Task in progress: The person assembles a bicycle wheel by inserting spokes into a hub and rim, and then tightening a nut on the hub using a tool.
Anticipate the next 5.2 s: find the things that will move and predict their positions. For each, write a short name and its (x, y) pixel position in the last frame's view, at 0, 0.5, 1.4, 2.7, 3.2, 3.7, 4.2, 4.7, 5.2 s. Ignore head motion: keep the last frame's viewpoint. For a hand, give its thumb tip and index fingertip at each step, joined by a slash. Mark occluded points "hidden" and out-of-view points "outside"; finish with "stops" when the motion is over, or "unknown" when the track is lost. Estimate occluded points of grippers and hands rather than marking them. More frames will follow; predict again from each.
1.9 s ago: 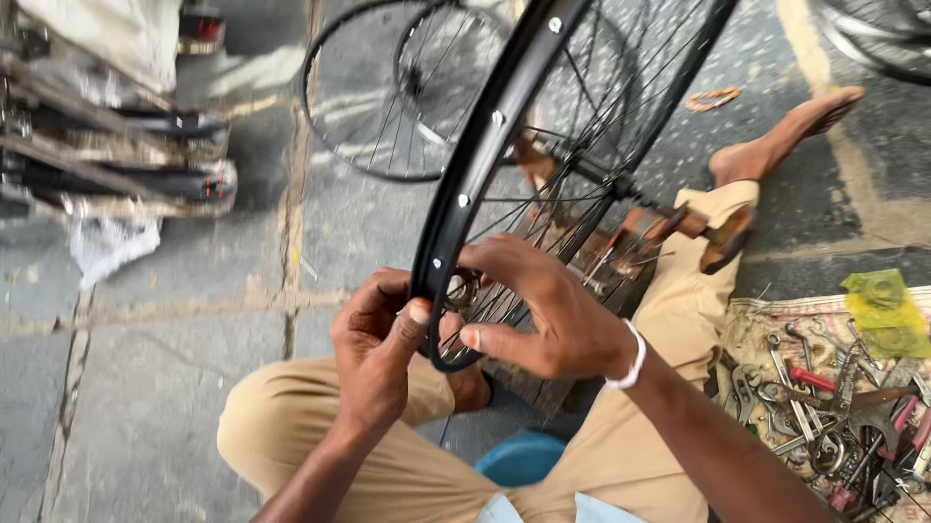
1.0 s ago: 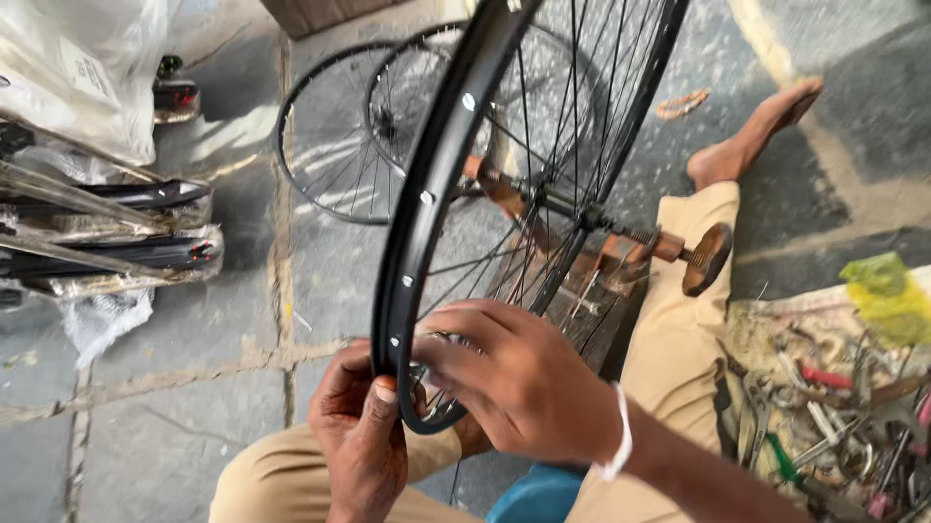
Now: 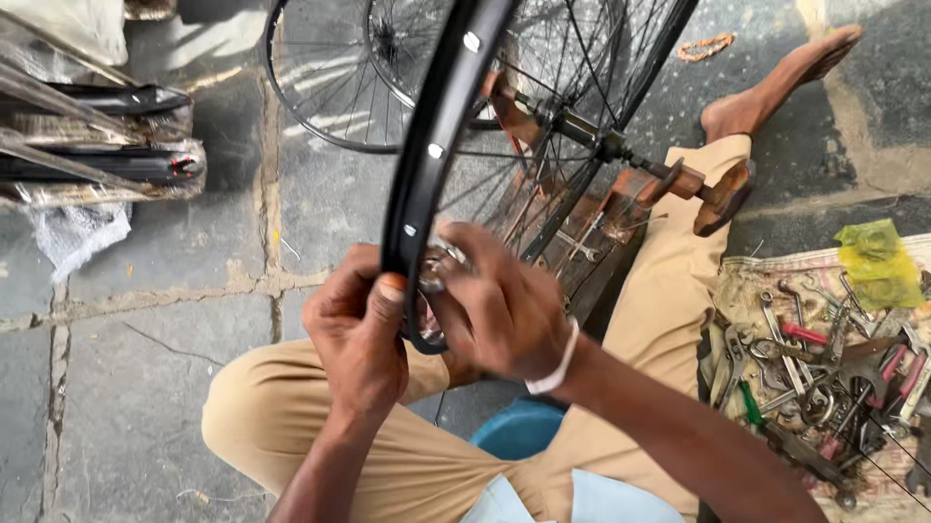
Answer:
round metal spoke wrench: (439, 264) (441, 266) (432, 265) (429, 269) (443, 233) (425, 262) (428, 253) (432, 269) (432, 256)
left hand: (392, 272)/(405, 248) (404, 281)/(419, 266) (388, 279)/(397, 259) (383, 281)/(402, 266) (373, 287)/(383, 280) (376, 291)/(380, 267) (387, 285)/(386, 250) (390, 284)/(406, 274) (379, 279)/(382, 260)
right hand: (430, 285)/(455, 266) (459, 286)/(445, 259) (431, 270)/(439, 255) (429, 284)/(435, 261) (440, 265)/(458, 226) (422, 280)/(433, 250) (449, 296)/(430, 241) (420, 292)/(431, 263) (455, 288)/(443, 235)

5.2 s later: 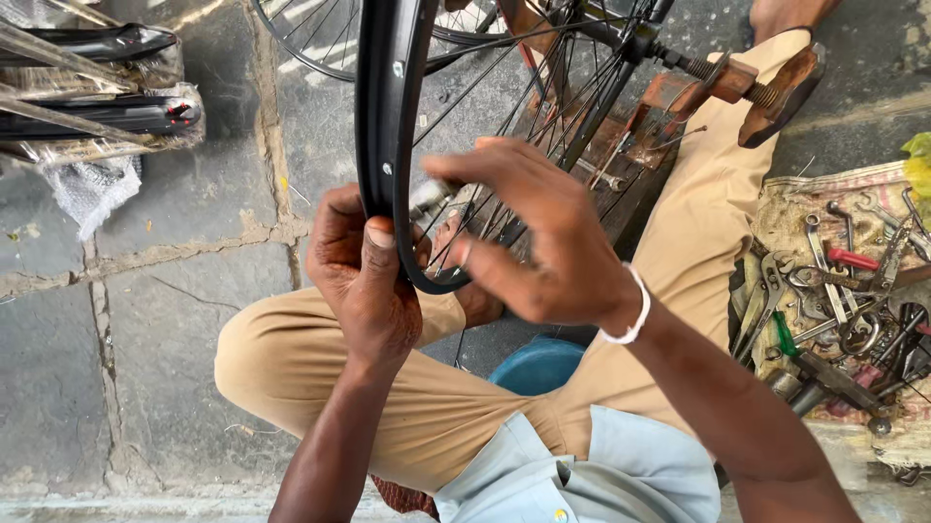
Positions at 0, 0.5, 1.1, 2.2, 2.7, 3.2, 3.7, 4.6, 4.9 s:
black spoked bicycle wheel: (596, 26) (609, 23) (613, 34) (607, 26) (613, 23) (615, 22) (601, 14) (606, 27) (610, 20)
round metal spoke wrench: (432, 195) (438, 207) (453, 209) (427, 223) (467, 198) (417, 196) (404, 201) (423, 209) (493, 131)
left hand: (374, 224)/(381, 202) (385, 225)/(415, 191) (411, 223)/(431, 190) (377, 227)/(384, 203) (358, 232)/(374, 221) (366, 233)/(372, 206) (358, 239)/(369, 209) (381, 231)/(395, 206) (349, 218)/(365, 211)
right hand: (462, 230)/(442, 167) (444, 210)/(459, 194) (449, 227)/(467, 207) (437, 233)/(431, 199) (454, 235)/(470, 194) (429, 250)/(379, 170) (413, 216)/(445, 209) (421, 240)/(430, 202) (481, 177)/(500, 126)

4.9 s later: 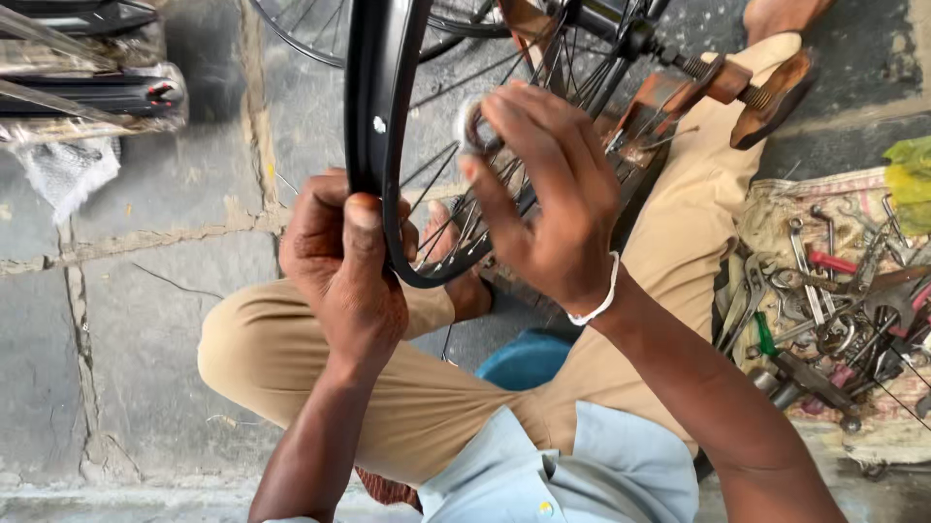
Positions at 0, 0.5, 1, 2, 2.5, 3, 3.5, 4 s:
black spoked bicycle wheel: (596, 19) (589, 15) (588, 34) (567, 43) (556, 39) (571, 25) (575, 31) (579, 29)
round metal spoke wrench: (480, 126) (415, 192) (417, 201) (423, 196) (410, 212) (413, 204) (434, 202) (428, 209)
left hand: (334, 211)/(350, 205) (362, 218)/(383, 190) (367, 221)/(392, 191) (373, 213)/(391, 197) (369, 221)/(383, 195) (372, 220)/(388, 202) (381, 225)/(402, 206) (389, 227)/(408, 199)
right hand: (467, 172)/(487, 121) (425, 229)/(422, 194) (405, 227)/(435, 214) (424, 219)/(428, 195) (417, 232)/(421, 209) (405, 210)/(405, 180) (448, 237)/(429, 187) (431, 235)/(438, 189)

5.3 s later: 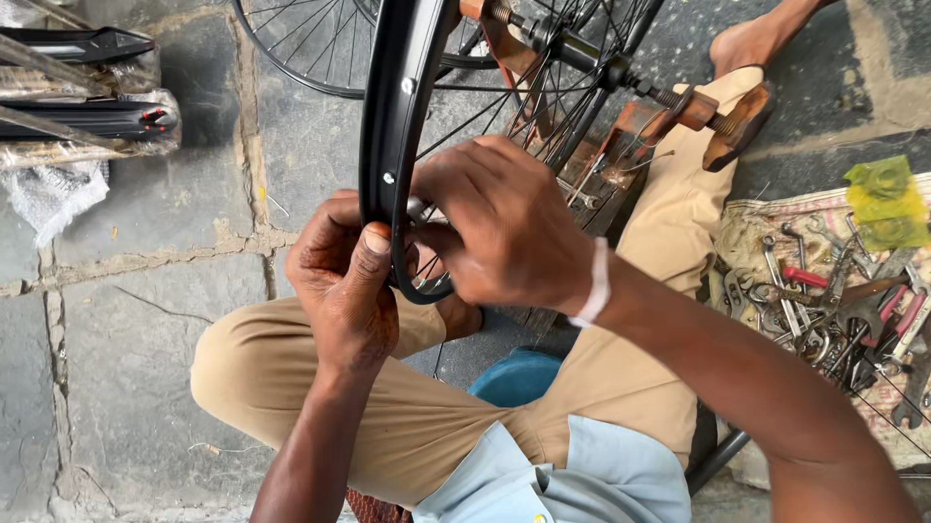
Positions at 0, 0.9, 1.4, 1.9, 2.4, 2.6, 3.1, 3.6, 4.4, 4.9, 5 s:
black spoked bicycle wheel: (577, 52) (572, 55) (583, 55) (591, 49) (595, 43) (596, 44) (609, 57) (607, 47) (604, 53) (618, 55) (617, 42)
round metal spoke wrench: (419, 211) (421, 219) (421, 221) (463, 188) (416, 203) (422, 212) (404, 211) (400, 227) (422, 191) (390, 238) (368, 238)
left hand: (379, 227)/(386, 222) (377, 232)/(373, 203) (381, 236)/(387, 223) (376, 241)/(383, 216) (369, 242)/(372, 216) (373, 241)/(381, 225) (366, 247)/(381, 235) (358, 258)/(374, 224) (347, 248)/(355, 214) (345, 269)/(341, 257) (345, 273)/(345, 258)
right hand: (419, 225)/(415, 189) (430, 214)/(434, 191) (423, 260)/(410, 206) (464, 221)/(470, 197) (430, 269)/(407, 179) (408, 246)/(407, 200) (449, 234)/(429, 211) (422, 228)/(411, 193) (422, 234)/(431, 188) (417, 275)/(370, 202) (418, 266)/(369, 213)

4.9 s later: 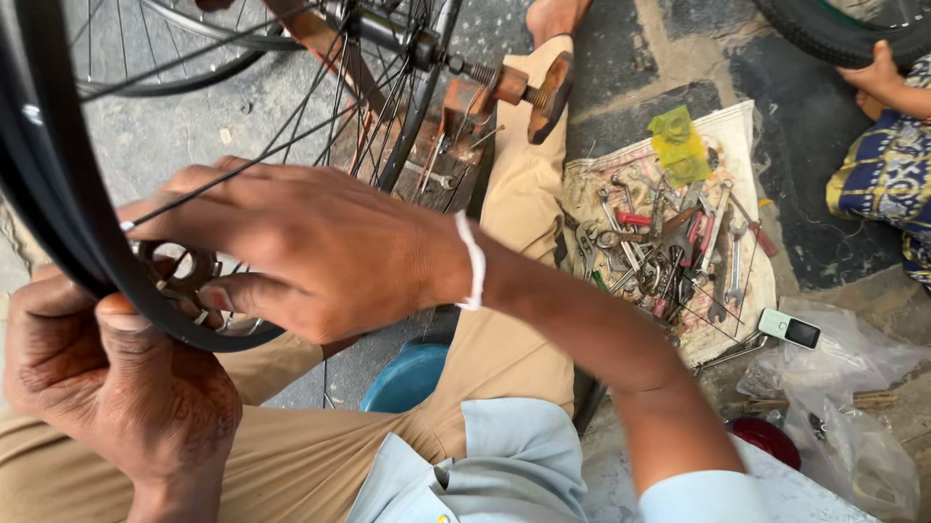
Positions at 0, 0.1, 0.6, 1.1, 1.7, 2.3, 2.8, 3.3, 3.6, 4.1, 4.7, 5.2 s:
black spoked bicycle wheel: (378, 30) (372, 17) (370, 36) (332, 31) (327, 45) (326, 34) (328, 43) (334, 52) (334, 59) (330, 49) (336, 50) (327, 59)
round metal spoke wrench: (175, 269) (149, 277) (171, 279) (284, 285) (280, 239) (198, 259) (201, 262) (212, 259) (299, 223) (211, 258) (216, 272) (220, 261)
left hand: (128, 320)/(128, 307) (130, 324)/(133, 307) (118, 331)/(131, 302) (133, 284)/(143, 267) (159, 295)/(167, 272) (143, 291)/(166, 270) (160, 294)/(167, 270) (156, 291)/(180, 267) (125, 312)/(139, 276) (160, 291)/(183, 279) (155, 288)/(186, 287) (141, 293)/(179, 254)
right hand: (228, 302)/(129, 234) (230, 292)/(140, 247) (161, 332)/(175, 280) (293, 304)/(301, 276) (283, 270)/(298, 233) (214, 297)/(195, 250) (228, 301)/(159, 231) (208, 289)/(206, 251) (295, 259)/(296, 218) (249, 309)/(177, 237) (230, 284)/(200, 261) (218, 292)/(236, 272)

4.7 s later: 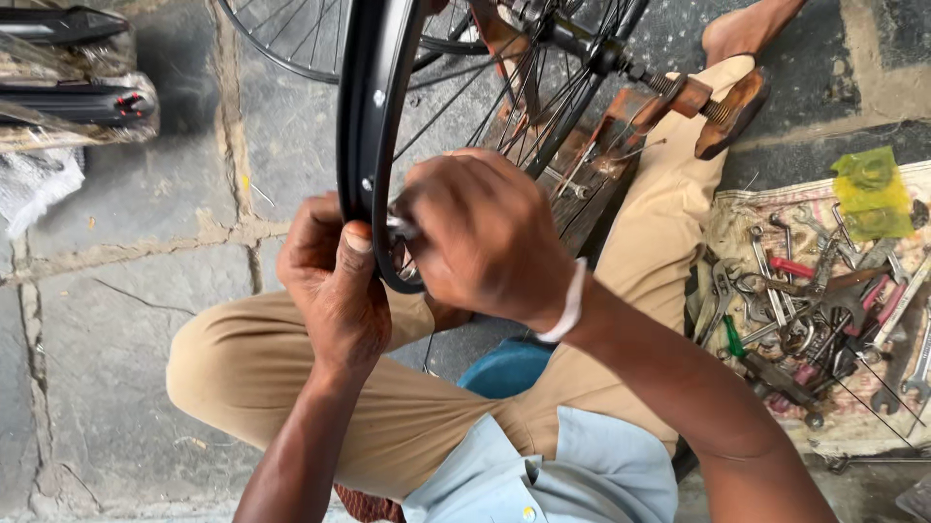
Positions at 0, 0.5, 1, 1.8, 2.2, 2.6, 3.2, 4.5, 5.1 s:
black spoked bicycle wheel: (570, 36) (565, 46) (574, 52) (552, 44) (557, 59) (561, 48) (563, 34) (588, 40) (579, 40)
round metal spoke wrench: (403, 225) (409, 216) (413, 212) (410, 200) (423, 226) (412, 225) (395, 218) (401, 199) (379, 214)
left hand: (355, 226)/(371, 230) (351, 229)/(376, 200) (369, 237)/(395, 226) (357, 229)/(368, 223) (375, 232)/(392, 232) (368, 240)/(389, 220) (348, 232)/(369, 216) (348, 237)/(374, 199) (343, 225)/(363, 186)
right hand: (409, 238)/(395, 212) (398, 243)/(421, 230) (431, 234)/(434, 198) (380, 240)/(398, 204) (425, 246)/(415, 194) (422, 245)/(420, 215) (387, 228)/(396, 212) (420, 208)/(438, 208) (382, 212)/(397, 202)

